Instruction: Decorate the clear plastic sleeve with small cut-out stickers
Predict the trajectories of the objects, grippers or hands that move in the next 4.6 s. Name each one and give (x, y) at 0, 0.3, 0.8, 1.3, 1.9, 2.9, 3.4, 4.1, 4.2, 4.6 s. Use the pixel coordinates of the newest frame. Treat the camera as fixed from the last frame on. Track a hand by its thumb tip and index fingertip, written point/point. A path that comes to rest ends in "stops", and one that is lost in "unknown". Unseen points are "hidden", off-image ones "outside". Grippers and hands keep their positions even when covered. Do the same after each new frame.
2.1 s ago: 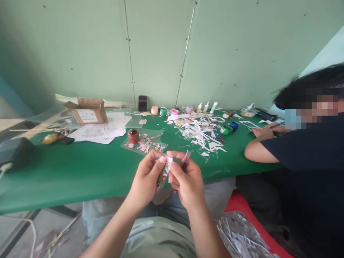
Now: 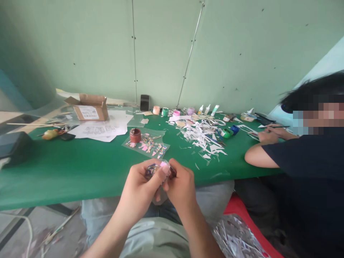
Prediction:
clear plastic sleeve with colorful cut-out figure: (157, 171) (158, 171) (161, 172) (160, 171) (159, 172) (159, 178) (168, 187) (165, 170) (163, 161) (154, 172)
small metal craft knife: (173, 172) (172, 171) (177, 173) (176, 173) (174, 175) (176, 179) (186, 174) (200, 167) (197, 164) (198, 169)
left hand: (173, 164)/(166, 182) (176, 164)/(163, 186) (176, 164)/(166, 188) (175, 166)/(165, 191) (174, 170)/(162, 192) (176, 177)/(162, 200) (185, 189)/(172, 209) (170, 175)/(164, 173) (165, 164)/(160, 167) (177, 172)/(168, 192)
right hand: (166, 169)/(174, 180) (165, 166)/(171, 178) (166, 167)/(176, 182) (168, 164)/(174, 182) (168, 168)/(173, 183) (166, 167)/(171, 186) (166, 169)/(172, 186) (179, 161)/(179, 173) (179, 161)/(179, 175) (184, 163)/(182, 180)

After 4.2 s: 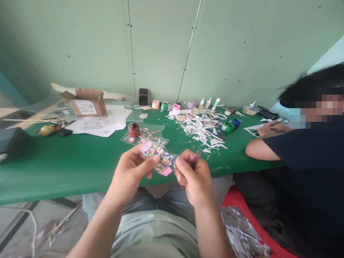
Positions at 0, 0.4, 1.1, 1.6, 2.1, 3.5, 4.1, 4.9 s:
clear plastic sleeve with colorful cut-out figure: (160, 157) (150, 168) (151, 168) (164, 174) (159, 169) (159, 198) (158, 200) (161, 185)
small metal craft knife: (195, 159) (196, 164) (174, 167) (195, 152) (185, 167) (169, 174) hidden hidden
left hand: (162, 159)/(157, 163) (174, 168)/(166, 188) (176, 165)/(163, 185) (187, 184)/(171, 198) (173, 163)/(164, 178) (170, 170)/(159, 191) (169, 169)/(160, 190) (165, 161)/(158, 178)
right hand: (176, 157)/(177, 170) (182, 159)/(179, 175) (170, 158)/(171, 174) (186, 147)/(182, 160) (169, 164)/(178, 181) (170, 170)/(170, 189) (169, 172)/(172, 192) (169, 172)/(172, 189)

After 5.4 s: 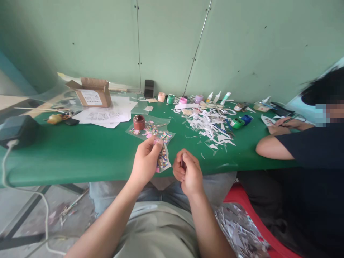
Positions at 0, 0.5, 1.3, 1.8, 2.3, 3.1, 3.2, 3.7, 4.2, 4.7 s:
clear plastic sleeve with colorful cut-out figure: (162, 156) (151, 147) (148, 147) (148, 147) (147, 144) (158, 143) (158, 145) (155, 132) (159, 132) (158, 138)
small metal craft knife: (183, 163) (198, 183) (221, 200) (228, 199) (222, 198) (219, 198) (222, 202) (226, 197) (177, 131) (170, 135)
left hand: (162, 140)/(158, 152) (150, 137)/(146, 146) (147, 136)/(144, 143) (147, 137)/(144, 145) (150, 141)/(148, 139) (169, 151)/(161, 156) (169, 152)/(161, 157) (168, 139)/(160, 149) (164, 131)/(160, 139) (165, 133)/(162, 140)
right hand: (180, 150)/(178, 162) (191, 186)/(194, 189) (221, 203)/(217, 202) (224, 199)/(224, 203) (221, 199)/(218, 201) (225, 204)/(218, 200) (229, 207)/(222, 205) (229, 199)/(221, 194) (178, 134)/(171, 134) (164, 131)/(165, 138)

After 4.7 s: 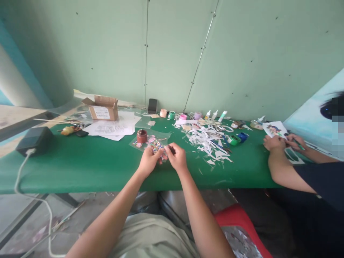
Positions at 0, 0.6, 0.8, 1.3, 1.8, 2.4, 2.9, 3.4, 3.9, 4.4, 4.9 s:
left hand: (166, 147)/(163, 153) (166, 150)/(163, 158) (165, 148)/(162, 156) (165, 149)/(163, 156) (164, 148)/(161, 157) (164, 148)/(158, 158) (164, 147)/(159, 158) (166, 148)/(161, 157) stops

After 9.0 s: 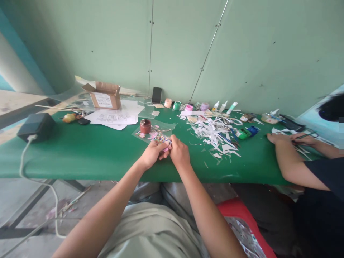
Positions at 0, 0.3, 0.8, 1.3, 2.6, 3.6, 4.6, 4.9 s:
clear plastic sleeve with colorful cut-out figure: (163, 143) (163, 143) (163, 143) (163, 145) (165, 164) (164, 167) (163, 168) (165, 171)
left hand: (172, 142)/(170, 149) (171, 141)/(168, 150) (171, 143)/(168, 150) (169, 142)/(163, 151) (171, 158)/(157, 179) (172, 162)/(158, 182) (170, 164)/(158, 180) (172, 167)/(161, 184)
right hand: (171, 143)/(168, 144) (170, 143)/(168, 144) (170, 144)/(166, 144) (172, 150)/(166, 146) (177, 172)/(167, 176) (171, 173)/(164, 160) (171, 175)/(160, 165) (168, 174)/(163, 162)

